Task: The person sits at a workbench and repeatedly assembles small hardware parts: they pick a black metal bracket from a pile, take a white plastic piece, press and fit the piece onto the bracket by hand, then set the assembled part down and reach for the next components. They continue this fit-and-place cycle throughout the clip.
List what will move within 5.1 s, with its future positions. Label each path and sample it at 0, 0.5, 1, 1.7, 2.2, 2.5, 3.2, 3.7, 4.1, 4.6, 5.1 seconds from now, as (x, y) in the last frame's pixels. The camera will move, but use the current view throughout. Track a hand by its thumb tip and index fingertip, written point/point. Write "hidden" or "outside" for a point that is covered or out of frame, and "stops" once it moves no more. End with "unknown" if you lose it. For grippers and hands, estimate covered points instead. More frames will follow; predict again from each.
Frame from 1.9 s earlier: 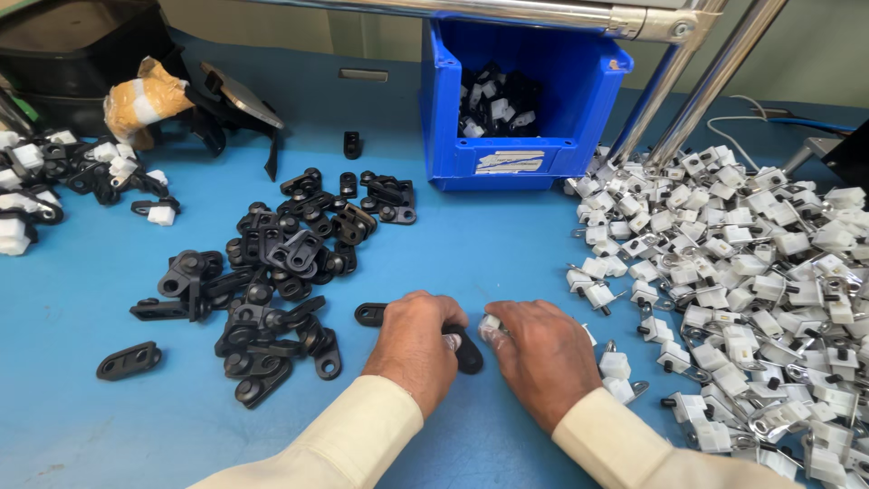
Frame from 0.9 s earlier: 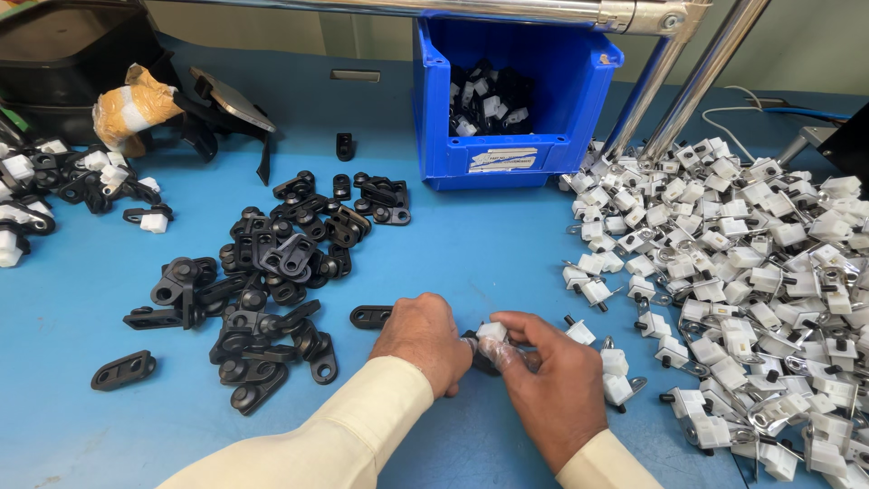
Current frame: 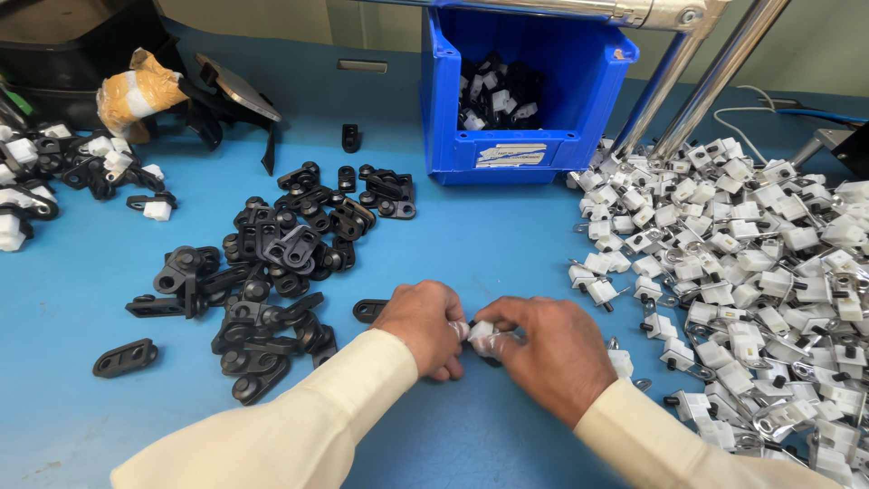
black oval bracket: (485, 352) (474, 328) (477, 345) (474, 325) (476, 347) (475, 346) (462, 335) (455, 335) (479, 337) (480, 314) (477, 321)
white plastic piece with metal tab: (482, 334) (487, 319) (484, 323) (487, 320) (467, 332) (468, 341) (467, 336) (463, 334) (472, 333) (480, 316) (477, 323)
left hand: (465, 326)/(461, 334) (495, 342)/(462, 358) (451, 333)/(467, 338) (482, 348)/(476, 298) (472, 351)/(464, 315) (478, 361)/(476, 326) (477, 350)/(467, 323) (475, 350)/(463, 325) (482, 347)/(467, 333) (472, 324)/(481, 326) (478, 322)/(473, 334)
right hand: (487, 342)/(485, 316) (494, 326)/(480, 306) (487, 326)/(482, 303) (489, 317)/(488, 309) (484, 321)/(481, 339) (481, 338)/(484, 344) (485, 347)/(479, 346) (487, 338)/(480, 344) (498, 321)/(494, 342) (498, 319)/(487, 330) (515, 301)/(492, 323)

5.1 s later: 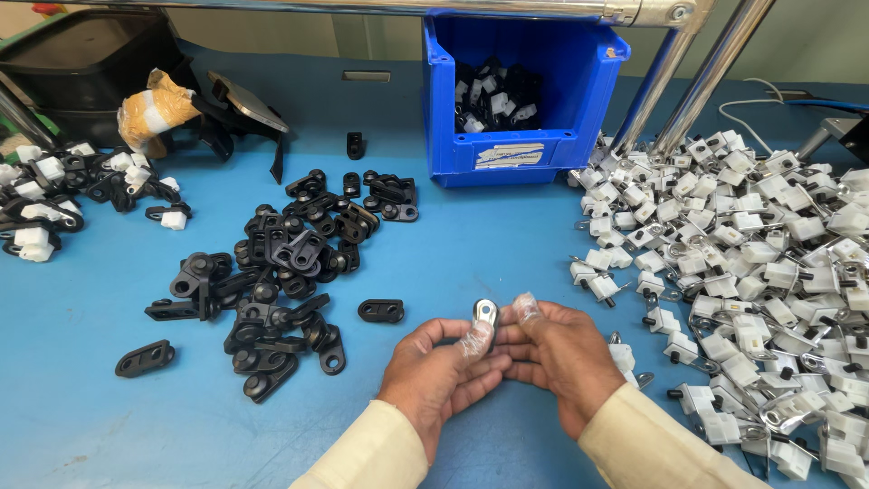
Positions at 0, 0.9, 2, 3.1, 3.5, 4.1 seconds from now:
black oval bracket: (483, 322) (490, 336) (492, 343) hidden hidden hidden
white plastic piece with metal tab: (483, 323) (498, 341) (492, 346) hidden hidden hidden
black oval bracket: (382, 311) (382, 311) (382, 311) (382, 311) (398, 306) (434, 337)
white plastic piece with metal tab: (589, 331) (589, 331) (589, 331) (589, 331) (586, 333) (513, 322)
left hand: (484, 322)/(481, 334) (504, 353)/(491, 350) (502, 371)/(472, 329) (367, 322)/(386, 280) (403, 331)/(390, 298) (436, 334)/(426, 321)
right hand: (521, 301)/(499, 324) (498, 305)/(501, 324) (512, 333)/(501, 323) (590, 197)/(579, 175) (581, 336)/(577, 306) (517, 330)/(514, 295)

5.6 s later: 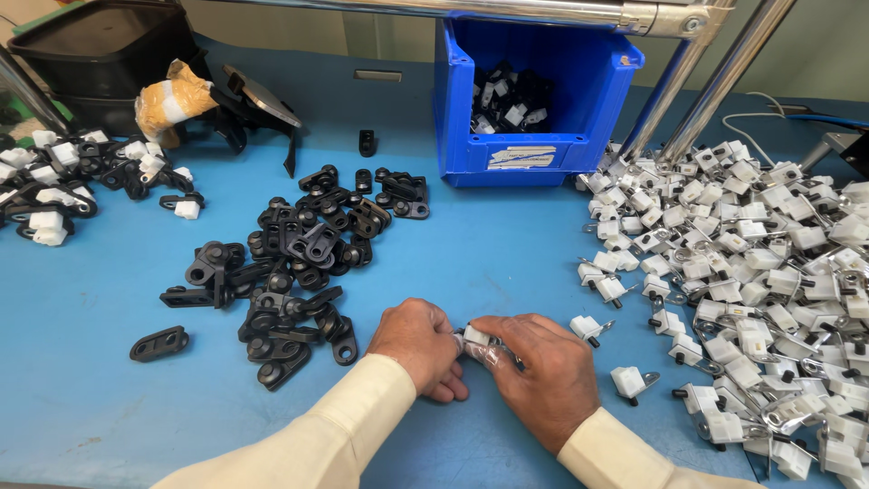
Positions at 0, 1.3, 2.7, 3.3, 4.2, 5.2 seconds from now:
white plastic piece with metal tab: (477, 337) (472, 325) (466, 322) (452, 339) (461, 338) (460, 339)
left hand: (457, 338)/(458, 351) (467, 348)/(457, 367) (470, 348)/(451, 300) (464, 358)/(459, 316) (465, 361)/(465, 322) (474, 346)/(459, 328)
right hand: (487, 350)/(479, 321) (474, 333)/(460, 311) (468, 321)/(469, 316) (466, 335)/(468, 340) (475, 323)/(474, 335) (478, 335)/(473, 346)

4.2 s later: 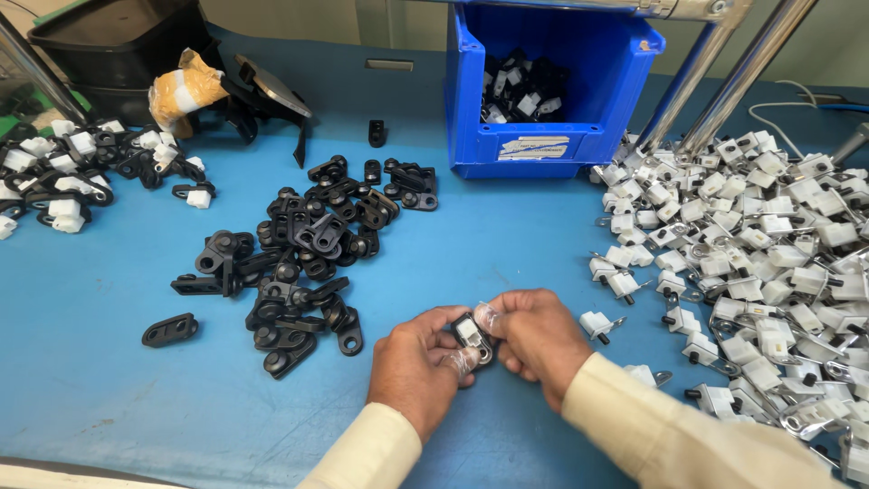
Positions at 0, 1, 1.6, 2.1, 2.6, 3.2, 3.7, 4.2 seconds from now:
black oval bracket: (471, 338) (469, 333) (460, 328) (471, 317) (474, 315) (486, 331) (495, 336) (493, 340)
white plastic piece with metal tab: (468, 331) (466, 331) (461, 325) (471, 317) (474, 315) (489, 332) (496, 339) (499, 343)
left hand: (473, 354)/(473, 316) (481, 340)/(467, 321) (474, 337)/(452, 324) (464, 319)/(470, 323) (476, 318)/(477, 328) (493, 337)/(486, 345) (503, 348)/(492, 350) (502, 351)/(491, 348)
right hand: (483, 316)/(482, 329) (486, 329)/(481, 340) (492, 323)/(481, 331) (506, 284)/(492, 289) (496, 311)/(481, 319) (499, 302)/(494, 316) (492, 303)/(492, 316) (498, 309)/(499, 327)

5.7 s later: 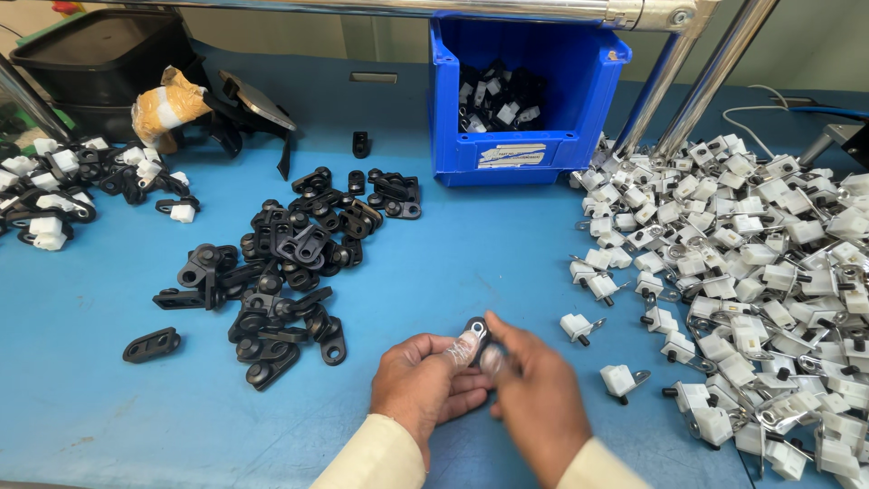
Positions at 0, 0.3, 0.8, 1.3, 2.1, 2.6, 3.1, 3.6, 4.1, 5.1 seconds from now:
black oval bracket: (475, 340) (471, 337) (480, 335) (476, 336) (480, 336) (472, 336) (488, 354) hidden hidden hidden
white plastic piece with metal tab: (470, 340) (469, 338) (477, 338) (473, 338) (484, 340) (469, 338) (482, 348) (515, 109) hidden hidden
black oval bracket: (310, 244) (310, 244) (310, 244) (310, 244) (310, 244) (310, 244) (310, 244) (310, 244) (310, 244) (316, 280)
white plastic piece with metal tab: (576, 326) (576, 326) (576, 326) (576, 326) (576, 326) (576, 326) (576, 326) (576, 326) (588, 335) (561, 340)
left hand: (468, 333)/(471, 349) (467, 332)/(470, 350) (474, 335)/(477, 346) (473, 332)/(477, 347) (485, 339)/(482, 348) (469, 334)/(472, 348) (492, 366)/(474, 354) (436, 356)/(437, 356) (244, 304)/(236, 288) (312, 313)/(315, 276)
right hand: (489, 359)/(489, 322) (499, 375)/(489, 334) (513, 330)/(495, 332) (502, 392)/(484, 353) (494, 326)/(487, 338) (504, 399)/(484, 356) (508, 338)/(502, 337) (592, 180)/(589, 163) (605, 344)/(590, 314) (551, 349)/(560, 316)

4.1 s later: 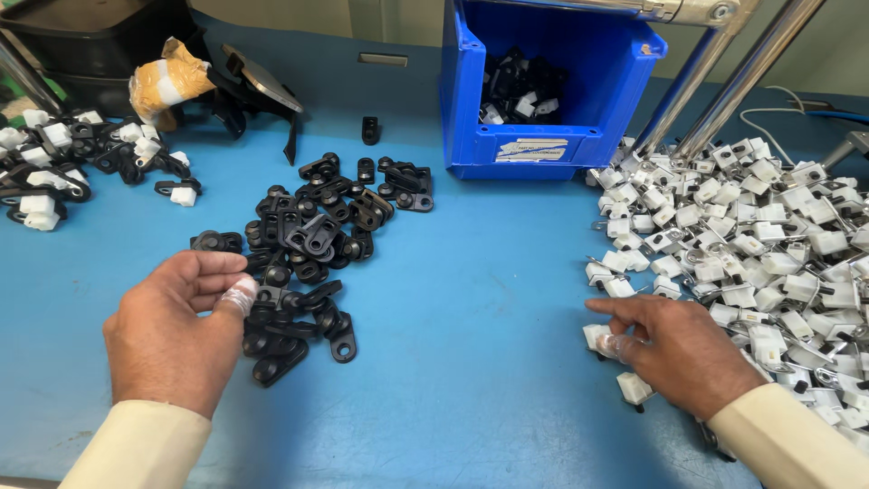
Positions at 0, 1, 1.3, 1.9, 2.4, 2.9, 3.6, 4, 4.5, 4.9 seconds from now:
black oval bracket: (320, 236) (322, 271) (412, 265) (480, 345) (482, 347) (482, 350) (483, 363) stops
white plastic piece with metal tab: (597, 337) (573, 343) (542, 334) (529, 338) (530, 336) (522, 333) (492, 343) (489, 354) (486, 340) (486, 335)
left hand: (245, 291)/(237, 275) (314, 303)/(318, 264) (418, 282)/(412, 244) (472, 352)/(468, 328) (460, 345)/(472, 337) (473, 337)/(456, 331) (456, 347)/(447, 361) (454, 327)/(459, 348) (481, 360)/(451, 368) (463, 351)/(459, 367)
right hand: (608, 343)/(594, 313) (556, 348)/(565, 314) (531, 343)/(536, 307) (522, 346)/(523, 311) (516, 340)/(522, 308) (516, 334)/(528, 313) (493, 355)/(493, 317) (500, 362)/(484, 330) (492, 345)/(479, 318) (487, 336)/(478, 312)

